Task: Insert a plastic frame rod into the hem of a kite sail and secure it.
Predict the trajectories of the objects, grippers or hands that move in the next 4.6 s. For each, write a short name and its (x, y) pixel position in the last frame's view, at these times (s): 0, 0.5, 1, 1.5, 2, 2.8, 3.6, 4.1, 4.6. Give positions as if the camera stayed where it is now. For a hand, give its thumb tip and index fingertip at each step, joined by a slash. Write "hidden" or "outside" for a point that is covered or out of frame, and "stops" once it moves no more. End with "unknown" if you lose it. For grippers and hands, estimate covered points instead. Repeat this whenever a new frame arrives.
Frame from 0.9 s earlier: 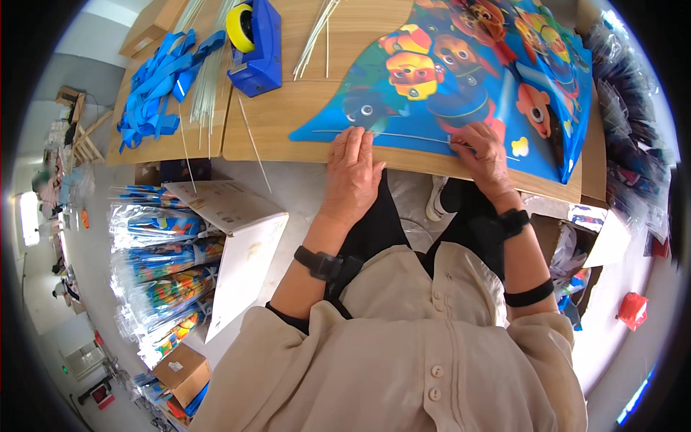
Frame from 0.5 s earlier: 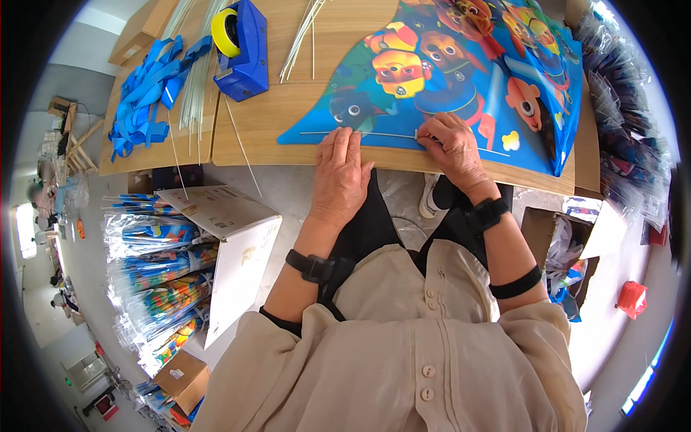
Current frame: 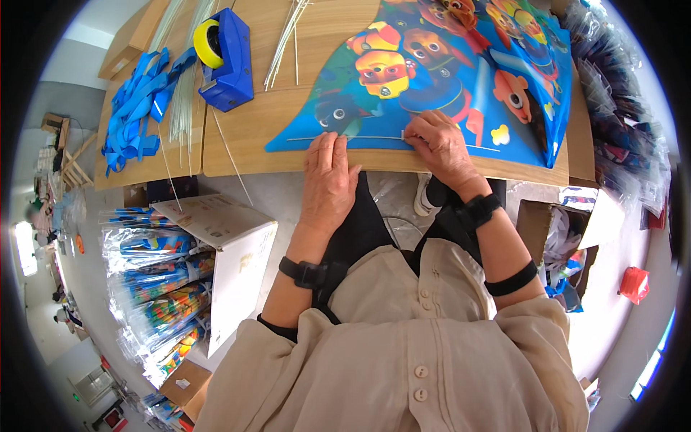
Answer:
plain thin white rod: (231, 159) (231, 159) (231, 159) (229, 152) (244, 185) (248, 197) (236, 193) (234, 141) (244, 154)
strip of clear tape: hidden hidden hidden hidden hidden hidden (250, 223) (249, 212) (242, 206)
left hand: (354, 167)/(344, 137) (352, 168)/(340, 137) (351, 166)/(339, 135) (248, 179)/(245, 189) (300, 260)/(300, 268) (220, 73)/(216, 78) (278, 307)/(277, 310) (272, 320)/(270, 320) (275, 319)/(271, 318)
right hand: (413, 138)/(414, 135) (410, 138)/(413, 135) (415, 140)/(415, 131) (362, 162)/(364, 158) (264, 225)/(273, 232) (265, 232)/(269, 242) (259, 230)/(264, 240) (253, 148)/(260, 155) (229, 83)/(234, 84)

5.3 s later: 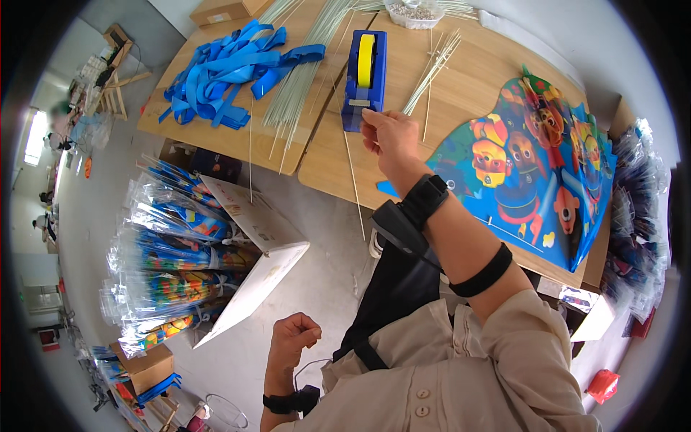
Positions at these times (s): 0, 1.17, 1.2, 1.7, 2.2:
strip of clear tape: (339, 216) (481, 257) (482, 256) (483, 228) (480, 228)
left hand: (318, 331)/(316, 330) (372, 233)/(371, 231) (376, 228)/(376, 227) (378, 189)/(379, 190) (370, 193)/(372, 188)
right hand: (363, 113)/(364, 119) (546, 275)/(548, 278) (544, 275)/(545, 279) (538, 257)/(537, 261) (539, 255)/(536, 257)

